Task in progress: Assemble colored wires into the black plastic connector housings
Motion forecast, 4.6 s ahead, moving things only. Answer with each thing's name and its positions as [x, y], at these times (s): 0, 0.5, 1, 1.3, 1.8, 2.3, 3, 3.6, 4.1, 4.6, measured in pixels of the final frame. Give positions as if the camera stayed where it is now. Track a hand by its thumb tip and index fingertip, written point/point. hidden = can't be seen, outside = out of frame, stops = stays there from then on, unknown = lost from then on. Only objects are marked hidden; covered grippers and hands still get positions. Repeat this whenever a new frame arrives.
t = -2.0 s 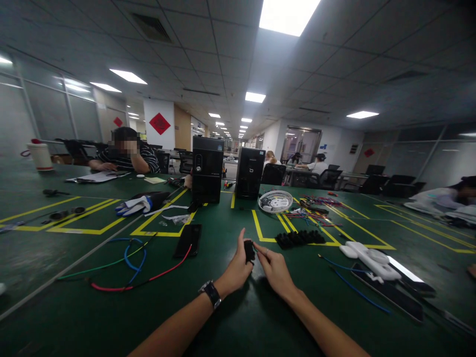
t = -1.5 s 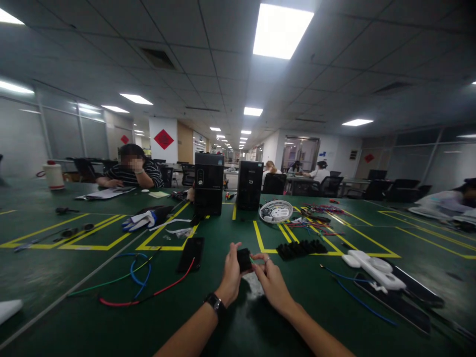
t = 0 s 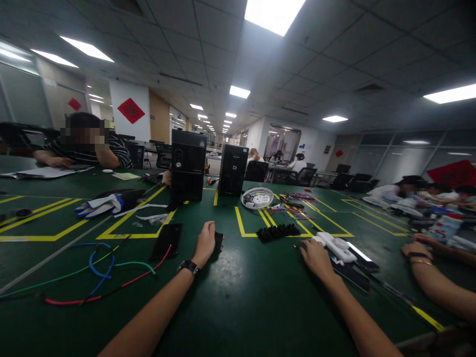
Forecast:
black plastic connector housing: [218, 241] [212, 233] stops
black plastic connector housing: [264, 235] [264, 235] [253, 237] [229, 242] [231, 240] [233, 242] [235, 245] [212, 233] [232, 250] [237, 241]
blue wire with brass terminal: [305, 250] [309, 240] [330, 273] [249, 242] [247, 240] [248, 243] [245, 247] [231, 264] [134, 278] [134, 278]
left hand: [216, 224]/[218, 223] [246, 219]/[245, 213] [264, 245]/[254, 232] [244, 250]/[229, 231] [240, 249]/[225, 230] [242, 252]/[232, 231] [243, 249]/[236, 237] [207, 225]/[214, 227] [226, 236]/[232, 236] [221, 237]/[218, 230]
right hand: [301, 247]/[299, 244] [305, 238]/[301, 236] [280, 239]/[275, 230] [243, 240]/[238, 233] [244, 240]/[239, 234] [245, 241]/[239, 235] [242, 249]/[235, 246] [247, 259]/[237, 257] [172, 235]/[170, 227] [237, 247]/[235, 232]

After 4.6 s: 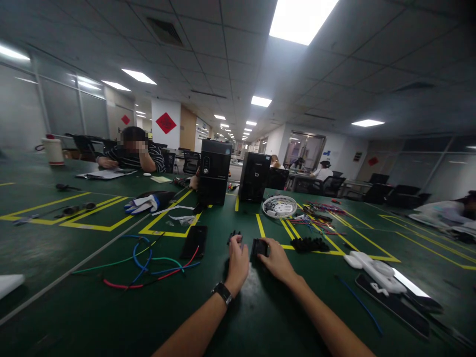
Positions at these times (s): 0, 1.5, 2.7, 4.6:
black plastic connector housing: [260, 249] [244, 241] stops
black plastic connector housing: [297, 245] [253, 262] [246, 253] [255, 260]
blue wire: [362, 303] [347, 286] [262, 256] [173, 269]
left hand: [244, 243]/[241, 236] [252, 244]/[260, 247] [241, 239]/[251, 239] [247, 242]/[254, 241]
right hand: [259, 255]/[257, 240] [339, 282]/[335, 278] [258, 255]/[253, 248] [253, 271]/[251, 244]

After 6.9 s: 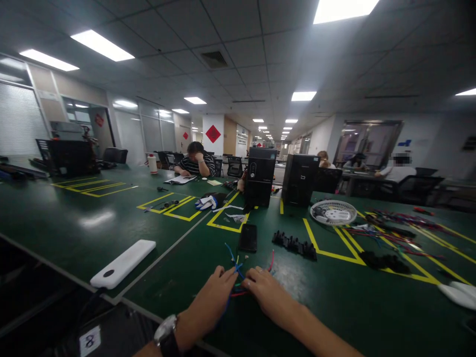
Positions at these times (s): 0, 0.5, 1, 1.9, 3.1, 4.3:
black plastic connector housing: [374, 261] [374, 261] [374, 261] [365, 257] [293, 248] [298, 258]
green wire: [239, 286] [409, 338] outside stops
blue wire with brass terminal: [238, 273] [393, 322] [423, 314] stops
blue wire: [231, 255] [372, 300] [430, 336] [422, 298] [308, 250] [309, 260]
curved blue wire: [234, 283] [421, 343] [470, 338] stops
red wire: [242, 294] [433, 341] [447, 340] stops
long green wire with yellow end: [227, 288] [394, 328] [414, 339] stops
right hand: [251, 288]/[244, 291] outside/[405, 355] outside/[464, 330] [421, 291]/[421, 298] [305, 246]/[306, 250] [304, 259]/[306, 263]

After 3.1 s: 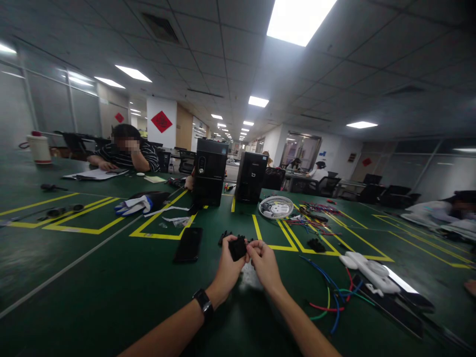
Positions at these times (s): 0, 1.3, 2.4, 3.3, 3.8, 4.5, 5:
black plastic connector housing: [237, 248] [241, 259] hidden [262, 248] [269, 251] stops
black plastic connector housing: [316, 245] [316, 245] [316, 245] [316, 245] [317, 246] [265, 241] [250, 268]
blue wire: [251, 248] [251, 259] [135, 255] [135, 255] [139, 227] [110, 274] [110, 274]
left hand: [248, 255]/[238, 239] [236, 242]/[237, 239] [234, 243]/[239, 246] [239, 245]/[244, 243] [145, 237]/[145, 243] [225, 239]/[227, 237] [255, 260]/[247, 251]
right hand: [248, 245]/[250, 248] [247, 259]/[248, 263] [208, 269]/[212, 242] [265, 247]/[264, 236] [324, 249]/[324, 242] [263, 244]/[265, 234] [321, 264]/[322, 265]

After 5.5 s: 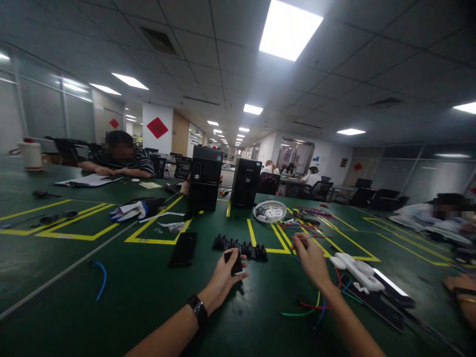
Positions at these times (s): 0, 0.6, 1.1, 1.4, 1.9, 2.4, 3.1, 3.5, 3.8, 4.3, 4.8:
black plastic connector housing: [234, 263] [231, 260] [232, 260] [232, 262] [235, 261] [238, 266] [222, 248] [244, 252] [258, 254] [277, 257] [326, 265]
blue wire with brass terminal: [316, 273] [247, 260] [246, 261] [246, 263] [247, 264] [252, 265] [242, 278] [186, 238] [135, 275] stops
left hand: [236, 250]/[238, 251] [226, 247]/[232, 247] [229, 249]/[233, 247] [230, 249]/[232, 247] [233, 250]/[235, 247] [236, 254]/[240, 253] [214, 239]/[220, 239] [239, 255]/[244, 255] [223, 249]/[232, 247] [243, 257]/[242, 252] [235, 260]/[238, 249]
right hand: [295, 239]/[292, 239] [252, 264]/[245, 257] [250, 267]/[241, 259] [250, 267]/[242, 259] [250, 268]/[242, 254] [254, 270]/[242, 257] [249, 273]/[247, 278] [195, 236]/[195, 240] [209, 260]/[210, 242] [279, 260]/[275, 246] [295, 259]/[293, 247]

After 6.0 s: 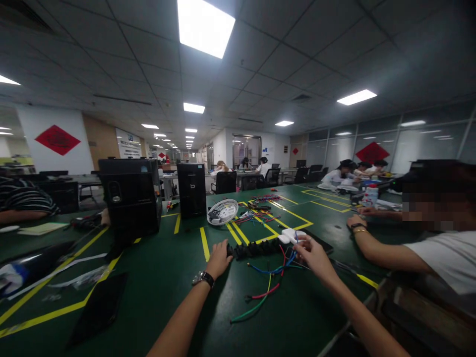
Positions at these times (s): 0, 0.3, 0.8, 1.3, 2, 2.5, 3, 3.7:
black plastic connector housing: [229, 251] [215, 259] [182, 282] [164, 277] [173, 275] [173, 275] [172, 273] [165, 276]
curved blue wire: [266, 272] [266, 272] [278, 288] [161, 273] [197, 292] [200, 294] [205, 294] [213, 296]
left hand: [233, 256]/[229, 242] [219, 266]/[216, 251] [197, 288]/[187, 271] [181, 281]/[166, 255] [176, 281]/[176, 260] [177, 278]/[176, 261] [178, 273]/[177, 260] [173, 270]/[162, 253]
right hand: [294, 245]/[293, 239] [296, 255]/[298, 243] [246, 274]/[246, 273] [188, 269]/[182, 262] [183, 280]/[178, 274] [185, 278]/[179, 271] [183, 280]/[176, 279] [178, 292]/[175, 286]

